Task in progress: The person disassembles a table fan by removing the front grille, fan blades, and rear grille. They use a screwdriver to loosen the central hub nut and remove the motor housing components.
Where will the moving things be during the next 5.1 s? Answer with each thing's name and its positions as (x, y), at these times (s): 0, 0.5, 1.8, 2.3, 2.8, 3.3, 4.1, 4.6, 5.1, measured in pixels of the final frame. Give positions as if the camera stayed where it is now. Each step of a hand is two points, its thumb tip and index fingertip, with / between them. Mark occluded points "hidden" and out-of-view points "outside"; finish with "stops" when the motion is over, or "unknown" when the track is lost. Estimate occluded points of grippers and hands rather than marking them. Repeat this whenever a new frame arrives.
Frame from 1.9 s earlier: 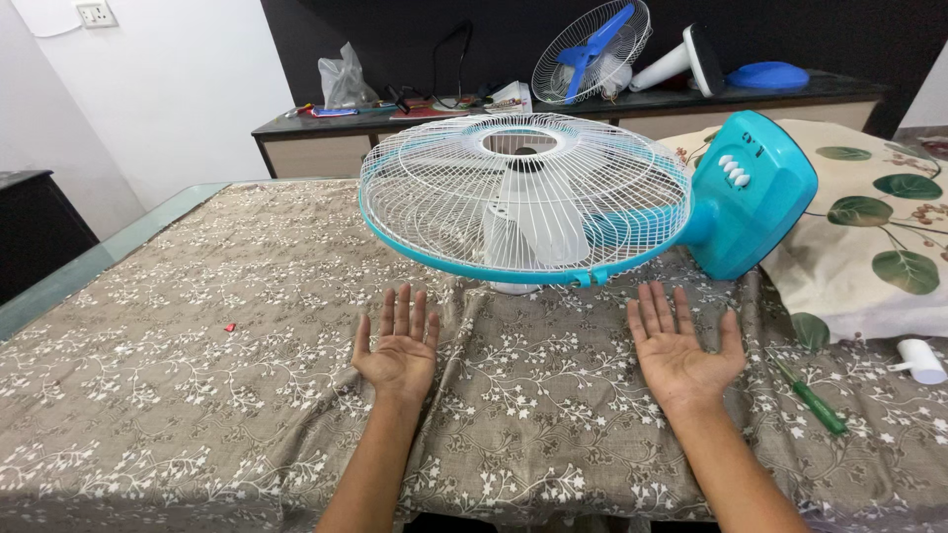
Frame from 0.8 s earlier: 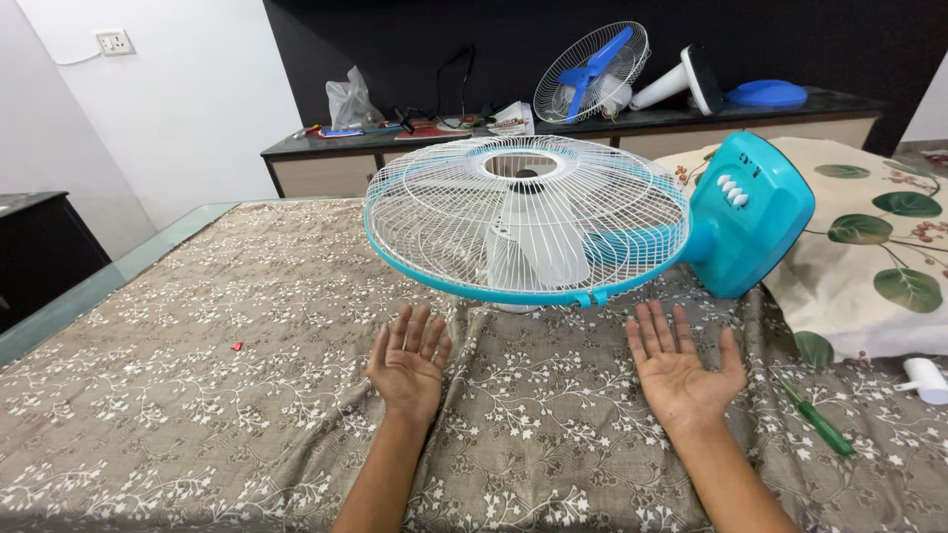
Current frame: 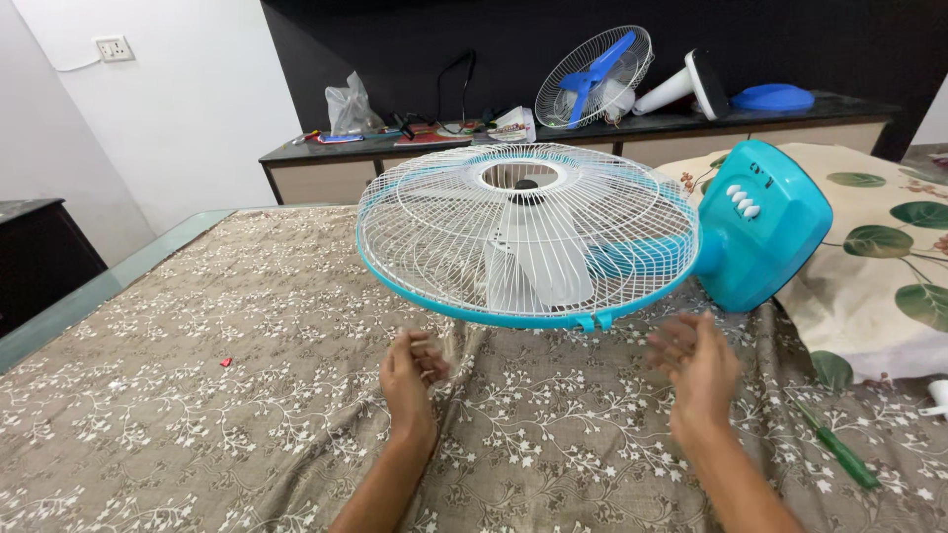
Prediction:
teal plastic rim ring: (529, 237) (516, 256) (526, 247) (496, 237) (439, 250) (291, 261) (205, 325) (203, 348) (177, 348)
left hand: (400, 334)/(427, 338) (335, 259)/(358, 267) (346, 257)/(355, 252) (306, 265)/(311, 259) (254, 294)/(264, 290) (160, 370)/(168, 366) (102, 438)/(107, 439) (103, 438)/(71, 435) (129, 410)/(93, 415)
right hand: (706, 317)/(680, 316) (706, 244)/(687, 249) (699, 233)/(697, 228) (669, 214)/(675, 206) (585, 203)/(603, 176) (338, 284)/(390, 194) (275, 422)/(266, 369) (305, 406)/(300, 384) (310, 403)/(315, 389)

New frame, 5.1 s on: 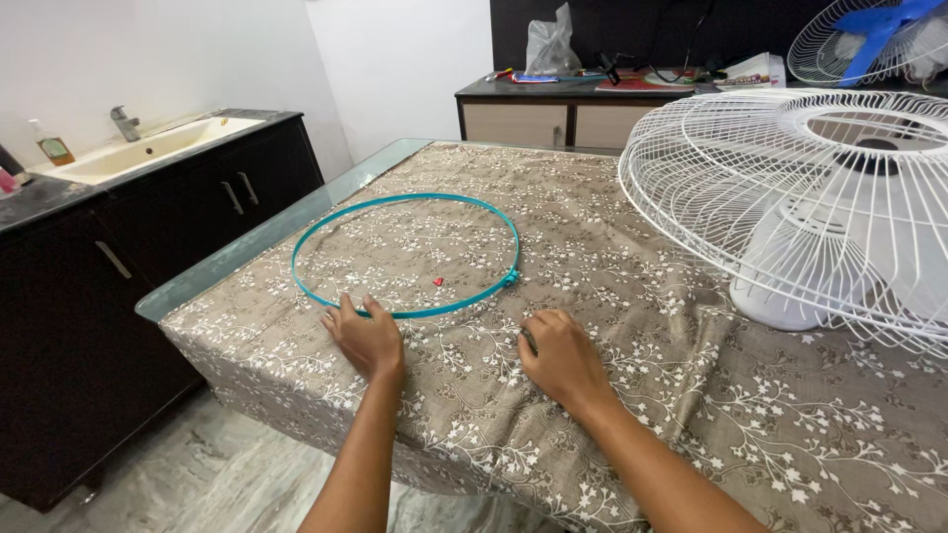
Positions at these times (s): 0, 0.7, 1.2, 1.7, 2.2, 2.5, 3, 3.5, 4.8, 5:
white front wire grille: (832, 184) (832, 184) (832, 184) (832, 184) (836, 203) (834, 198) (831, 192) (809, 194) (505, 82) (395, 77)
left hand: (368, 299)/(342, 296) (431, 312)/(440, 295) (467, 300)/(458, 275) (621, 167)/(601, 161) (664, 159)/(622, 167) (674, 156)/(623, 159) (694, 145)/(657, 140) (657, 137)/(669, 147) (420, 133)/(381, 93) (376, 131)/(307, 92)
right hand: (521, 337)/(524, 325) (524, 338)/(539, 319) (619, 329)/(604, 274) (680, 314)/(695, 300) outside outside outside outside (933, 116)/(921, 113) (875, 190)/(906, 185)

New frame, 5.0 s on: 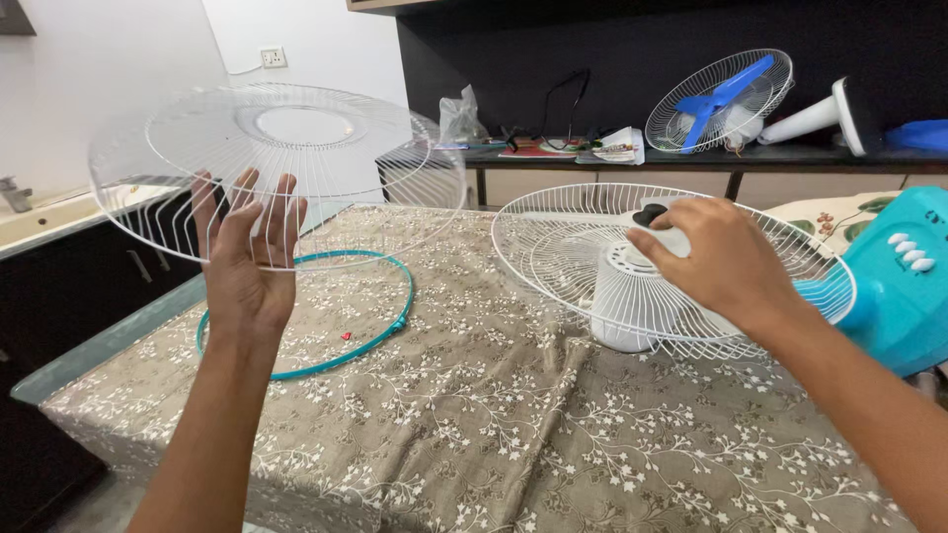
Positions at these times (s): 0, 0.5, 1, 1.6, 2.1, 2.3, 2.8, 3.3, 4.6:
white front wire grille: (281, 163) (299, 174) (326, 266) (315, 306) stops
teal table fan with rear grille: (785, 290) (785, 290) (785, 290) (785, 290) (788, 299) (794, 295) (776, 271) (761, 258) (745, 256)
translucent white fan blades: (649, 231) (649, 231) (649, 231) (649, 231) (658, 238) (675, 233) (668, 228) (655, 239) (638, 235)
black hub nut: (652, 216) (652, 216) (652, 216) (652, 216) (662, 225) (683, 223) (678, 219) (665, 230) (651, 218)
left hand: (256, 209)/(198, 178) (328, 279)/(319, 239) (325, 343)/(358, 305) (306, 378)/(341, 331) (499, 250)/(498, 255) (515, 253)/(502, 235) (515, 250)/(505, 230) (510, 268)/(501, 244) (518, 282)/(477, 256)
right hand: (629, 238)/(658, 233) (674, 251)/(700, 254) (703, 276)/(725, 271) (765, 252)/(814, 228) (808, 298)/(863, 282) (811, 319)/(832, 297) (789, 328)/(820, 291) (773, 332)/(816, 294) (625, 242)/(641, 216)

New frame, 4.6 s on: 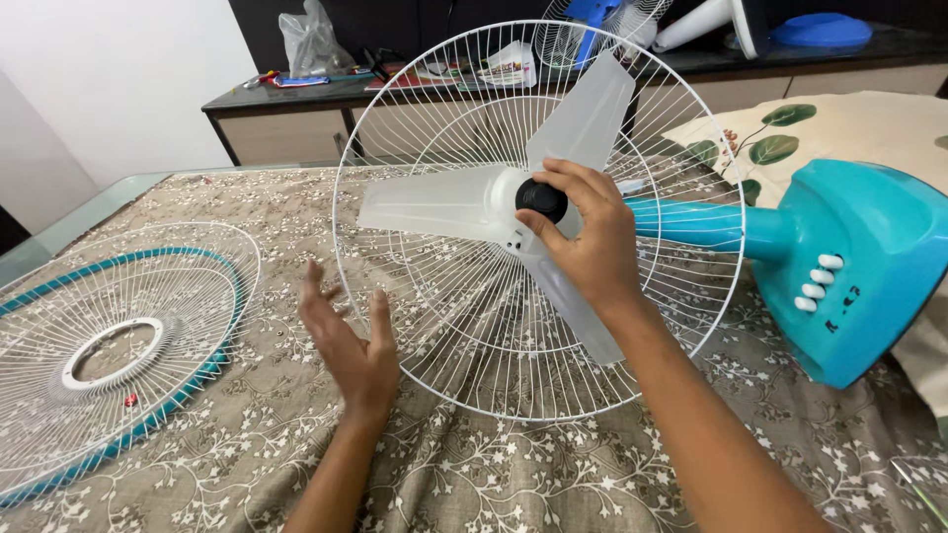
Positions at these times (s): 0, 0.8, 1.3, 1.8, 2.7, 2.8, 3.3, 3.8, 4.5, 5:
left hand: (376, 292)/(307, 263) (467, 303)/(437, 253) (468, 304)/(435, 256) (490, 316)/(448, 266) (452, 295)/(435, 261) (448, 292)/(432, 255) (451, 293)/(431, 254) (449, 296)/(428, 259) stops
right hand: (516, 218)/(535, 178) (523, 232)/(521, 194) (521, 232)/(525, 193) (525, 226)/(534, 192) (525, 229)/(523, 189) (528, 229)/(521, 189) (533, 223)/(526, 183) (529, 224)/(524, 189) (517, 226)/(538, 193) (544, 229)/(529, 186)

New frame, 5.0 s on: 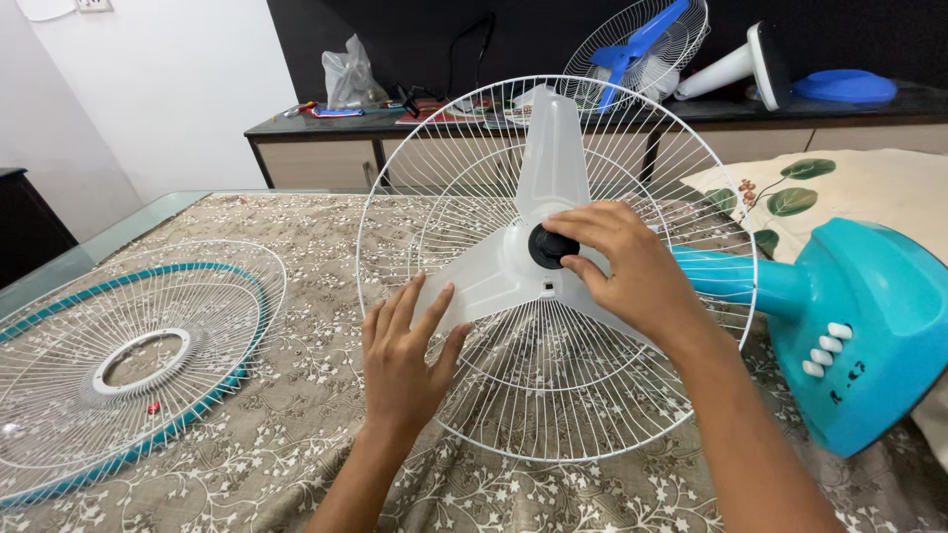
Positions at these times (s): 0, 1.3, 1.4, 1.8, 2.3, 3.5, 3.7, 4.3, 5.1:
right hand: (561, 265)/(548, 224) (561, 274)/(538, 226) (559, 270)/(536, 233) (538, 261)/(556, 228) (566, 270)/(554, 201) (571, 277)/(552, 190) (572, 275)/(555, 190) (589, 273)/(573, 186) (590, 266)/(574, 191)

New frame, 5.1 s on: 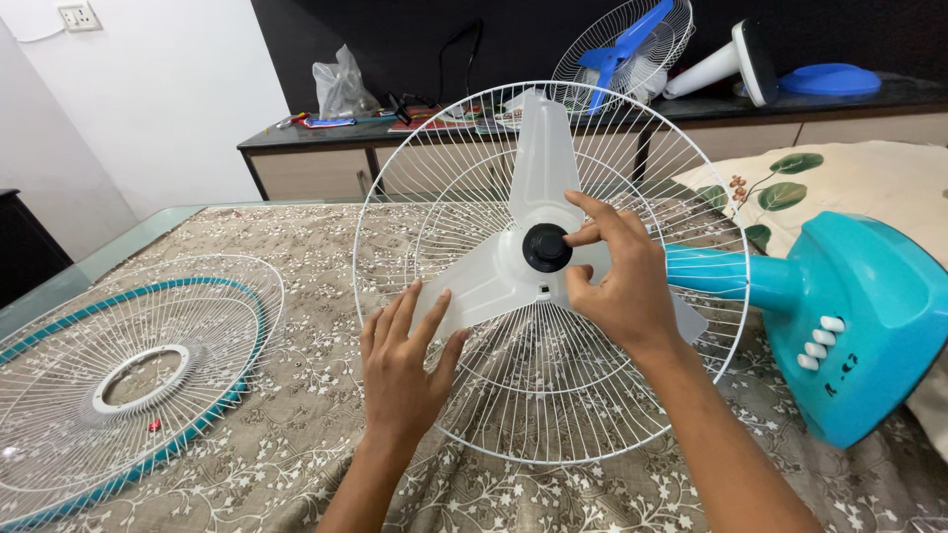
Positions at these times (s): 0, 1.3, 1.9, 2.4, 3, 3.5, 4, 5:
right hand: (585, 267)/(566, 193) (569, 281)/(556, 197) (575, 268)/(567, 196) (568, 279)/(558, 194) (587, 264)/(578, 197) (571, 277)/(561, 196) (581, 263)/(574, 193) (580, 268)/(573, 197)

